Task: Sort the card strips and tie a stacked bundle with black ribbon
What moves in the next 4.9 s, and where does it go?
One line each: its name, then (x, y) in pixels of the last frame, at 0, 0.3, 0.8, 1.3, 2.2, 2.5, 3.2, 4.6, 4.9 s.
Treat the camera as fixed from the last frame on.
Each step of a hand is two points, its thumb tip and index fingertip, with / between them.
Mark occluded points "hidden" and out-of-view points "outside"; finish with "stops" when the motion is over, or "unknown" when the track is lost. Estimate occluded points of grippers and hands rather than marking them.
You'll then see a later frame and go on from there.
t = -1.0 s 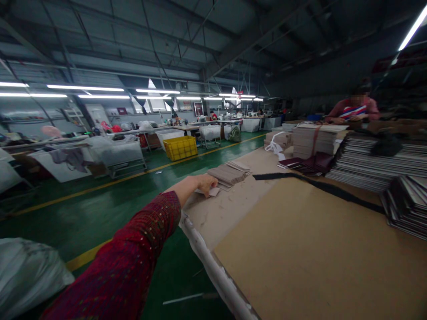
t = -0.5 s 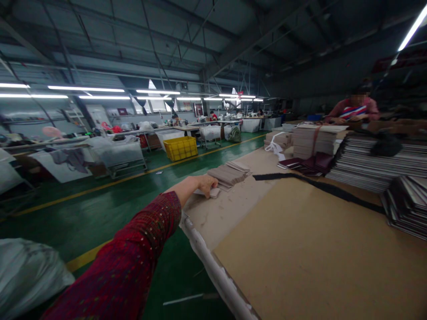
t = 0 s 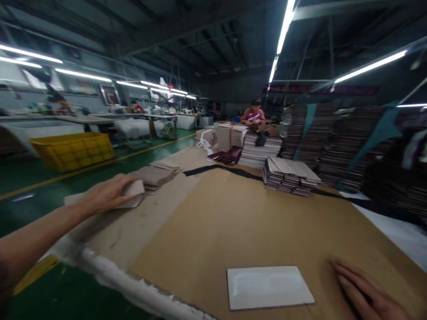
grey card strip: (107, 194) (166, 208) (258, 276) (316, 246) (272, 291) (271, 293) (271, 292) (265, 289) (265, 288)
left hand: (136, 196)/(136, 183) (186, 218)/(189, 200) (281, 312)/(285, 267) (252, 319)/(250, 272) (240, 305)/(239, 259) (240, 305)/(239, 259) (238, 298)/(241, 266) (237, 292)/(240, 268) (236, 291)/(239, 269)
right hand: (347, 283)/(338, 272) (346, 299)/(329, 283) (300, 314)/(283, 283) (360, 291)/(350, 269) outside/(299, 291) outside/(297, 291) outside/(298, 293) outside/(296, 300) outside/(296, 300)

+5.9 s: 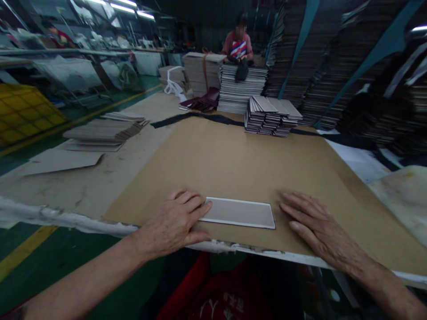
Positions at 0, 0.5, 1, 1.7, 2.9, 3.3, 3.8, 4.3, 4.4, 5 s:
grey card strip: (236, 212) (237, 216) (236, 217) (228, 206) (258, 229) (264, 249) (266, 251) (264, 254) stops
white panel with dark edging: (236, 213) (237, 218) (235, 219) (231, 207) (279, 244) (295, 280) (290, 275) (286, 277) (283, 277) (282, 276)
left hand: (210, 238)/(213, 207) (206, 236)/(207, 198) (203, 226)/(208, 196) (201, 220)/(205, 201) (252, 264)/(247, 249) (251, 227)/(284, 243) (251, 227)/(275, 243) (253, 222)/(272, 260) (253, 220)/(270, 271) (278, 245)/(270, 245)
right hand: (290, 226)/(279, 207) (272, 244)/(265, 211) (270, 236)/(264, 209) (282, 220)/(278, 195) (303, 188)/(271, 195) (303, 210)/(273, 226) (303, 206)/(277, 213) (300, 212)/(284, 219) (294, 212)/(280, 218) (291, 195)/(286, 217)

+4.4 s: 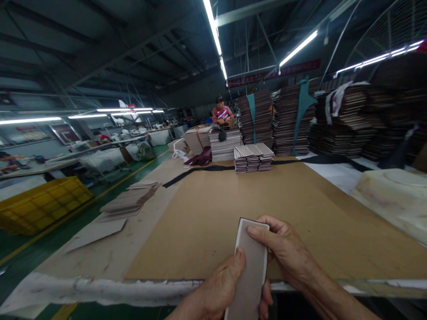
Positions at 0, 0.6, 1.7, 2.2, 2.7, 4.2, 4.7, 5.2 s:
grey card strip: (248, 271) (250, 273) (272, 143) (265, 147) (264, 148) (264, 148) (257, 139) (249, 114)
white panel with dark edging: (248, 272) (250, 274) (270, 143) (264, 147) (261, 148) hidden hidden hidden
left hand: (238, 244)/(268, 296) (256, 259)/(264, 270) (233, 217)/(234, 221) unknown
right hand: (250, 227)/(256, 237) (252, 217)/(263, 236) (283, 149)/(287, 150) (270, 148)/(271, 152) (271, 163)/(273, 163) (268, 139)/(270, 144) (260, 146)/(263, 148) (271, 148)/(272, 151)

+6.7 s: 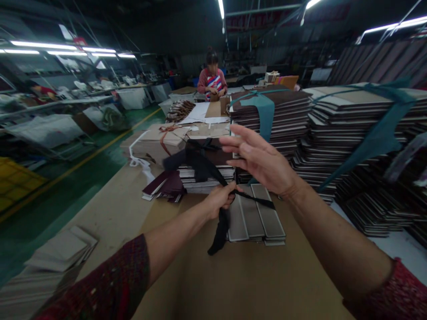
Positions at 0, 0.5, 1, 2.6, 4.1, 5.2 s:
black ribbon: (230, 189) (222, 217) (250, 206) (242, 204) (247, 207) (229, 200)
left hand: (236, 183)/(240, 192) (240, 196)/(240, 196) (254, 167)/(263, 164) (214, 192)/(212, 203) (228, 178)/(221, 189) (237, 205)/(238, 203)
right hand: (235, 159)/(225, 145) (234, 193)/(238, 202) (228, 206)/(227, 210) (285, 192)/(283, 190) (286, 192)/(288, 194) (242, 199)/(236, 194)

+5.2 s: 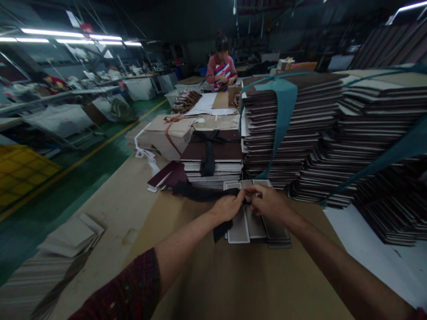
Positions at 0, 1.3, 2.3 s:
black ribbon: (235, 196) (257, 206) (250, 213)
left hand: (244, 202)/(244, 200) (258, 182)/(256, 191) (241, 206)/(241, 194)

